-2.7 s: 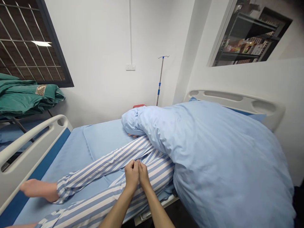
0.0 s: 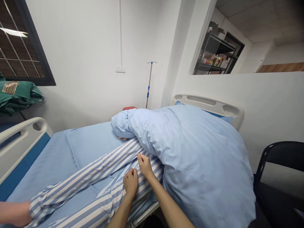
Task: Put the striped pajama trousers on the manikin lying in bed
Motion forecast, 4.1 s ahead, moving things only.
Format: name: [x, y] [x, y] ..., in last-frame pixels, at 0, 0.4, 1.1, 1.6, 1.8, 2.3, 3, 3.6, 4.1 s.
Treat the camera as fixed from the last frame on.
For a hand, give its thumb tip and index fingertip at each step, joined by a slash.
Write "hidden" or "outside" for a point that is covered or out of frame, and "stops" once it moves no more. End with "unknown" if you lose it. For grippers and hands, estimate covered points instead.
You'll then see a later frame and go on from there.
blue and white striped pajama trousers: [116, 179] [117, 178] [120, 174] [119, 175] [119, 175] [120, 175] [121, 173] [119, 178] [119, 182]
left hand: [133, 170]/[136, 175] [135, 170]/[137, 175] [140, 162]/[142, 166] [140, 164]/[140, 164] [142, 164]/[143, 168] [142, 165]/[143, 169] [145, 162]/[147, 164] [145, 161]/[146, 163] [143, 159]/[148, 167]
right hand: [138, 156]/[140, 164] [137, 162]/[141, 169] [143, 158]/[146, 165] [140, 159]/[144, 165] [142, 155]/[147, 160] [144, 157]/[146, 164] [147, 155]/[150, 162] [145, 148]/[151, 154] [150, 154]/[154, 158]

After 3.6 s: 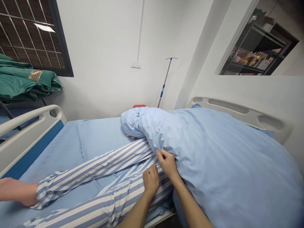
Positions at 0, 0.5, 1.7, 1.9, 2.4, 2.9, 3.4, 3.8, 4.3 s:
blue and white striped pajama trousers: [123, 180] [123, 185] [110, 189] [109, 188] [96, 197] [98, 194] [99, 191] [105, 186] [103, 189]
left hand: [154, 167]/[154, 169] [153, 164]/[157, 175] [41, 216]/[47, 214] [39, 216]/[46, 216] [36, 220]/[44, 219] unknown
right hand: [157, 153]/[163, 161] [161, 161]/[166, 166] [154, 169]/[159, 171] [148, 170]/[153, 172] [24, 219]/[30, 227] [28, 217]/outside [40, 208]/[40, 220] [43, 207]/[43, 218] [35, 212]/[37, 225]

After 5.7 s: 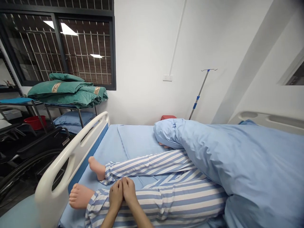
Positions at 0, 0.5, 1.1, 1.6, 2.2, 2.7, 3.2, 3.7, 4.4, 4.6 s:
left hand: [122, 180]/[124, 186] [123, 181]/[124, 188] [132, 173]/[132, 180] [132, 180]/[135, 184] [134, 183]/[136, 185] [145, 174]/[145, 183] [141, 180]/[143, 187] [144, 181]/[145, 188] [150, 176]/[151, 183] [150, 177]/[151, 183]
right hand: [124, 175]/[124, 184] [127, 180]/[126, 189] [133, 175]/[132, 183] [134, 174]/[136, 182] [138, 176]/[139, 184] [70, 190]/[75, 198] [138, 174]/[137, 176] [146, 177]/[147, 186] [153, 174]/[150, 181] [152, 174]/[151, 181]

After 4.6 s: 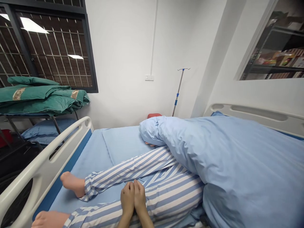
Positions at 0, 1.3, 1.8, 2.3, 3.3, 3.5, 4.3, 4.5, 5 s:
blue and white striped pajama trousers: [143, 185] [145, 184] [144, 183] [145, 184] [147, 180] [147, 181] [147, 184] [147, 183] [147, 181]
left hand: [133, 183]/[135, 189] [144, 172]/[143, 181] [140, 185]/[142, 183] [143, 184]/[145, 187] [149, 187]/[151, 184] [147, 187]/[149, 182] [150, 185]/[151, 185] [152, 182]/[154, 186] [156, 181]/[158, 184]
right hand: [134, 180]/[134, 188] [143, 175]/[139, 181] [145, 176]/[142, 180] [145, 177]/[147, 186] [154, 176]/[153, 183] [152, 176]/[153, 184] [153, 181]/[153, 188] [155, 179]/[154, 186] [159, 178]/[157, 185]

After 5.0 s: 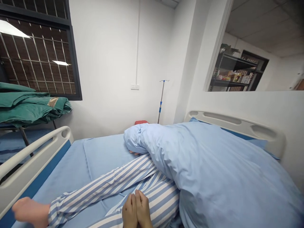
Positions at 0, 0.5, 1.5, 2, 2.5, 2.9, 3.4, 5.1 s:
blue and white striped pajama trousers: [125, 195] [125, 198] [126, 197] [128, 192] [125, 198] [127, 199] [131, 193] [134, 194]
left hand: [135, 194]/[137, 197] [134, 197]/[137, 196] [141, 183]/[143, 193] [144, 191]/[145, 192] [143, 190]/[146, 196] [144, 190]/[147, 198] [143, 168]/[144, 180] [158, 162]/[159, 173]
right hand: [137, 190]/[135, 199] [136, 188]/[138, 199] [144, 187]/[141, 193] [111, 196]/[108, 200] [148, 176]/[147, 185] [149, 181]/[148, 189] [152, 178]/[150, 189] [161, 175]/[157, 180]

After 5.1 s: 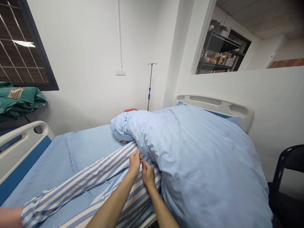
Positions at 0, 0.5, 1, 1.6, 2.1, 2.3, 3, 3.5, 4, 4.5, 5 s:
blue and white striped pajama trousers: [114, 184] [115, 183] [113, 183] [114, 181] [116, 181] [116, 184] [102, 191] [98, 195] [81, 205] [76, 204] [73, 199]
left hand: [139, 149]/[141, 159] [142, 162]/[146, 169] [144, 163]/[147, 172] [147, 155]/[148, 165] [148, 162]/[150, 162] [143, 165]/[146, 171] outside outside outside outside outside

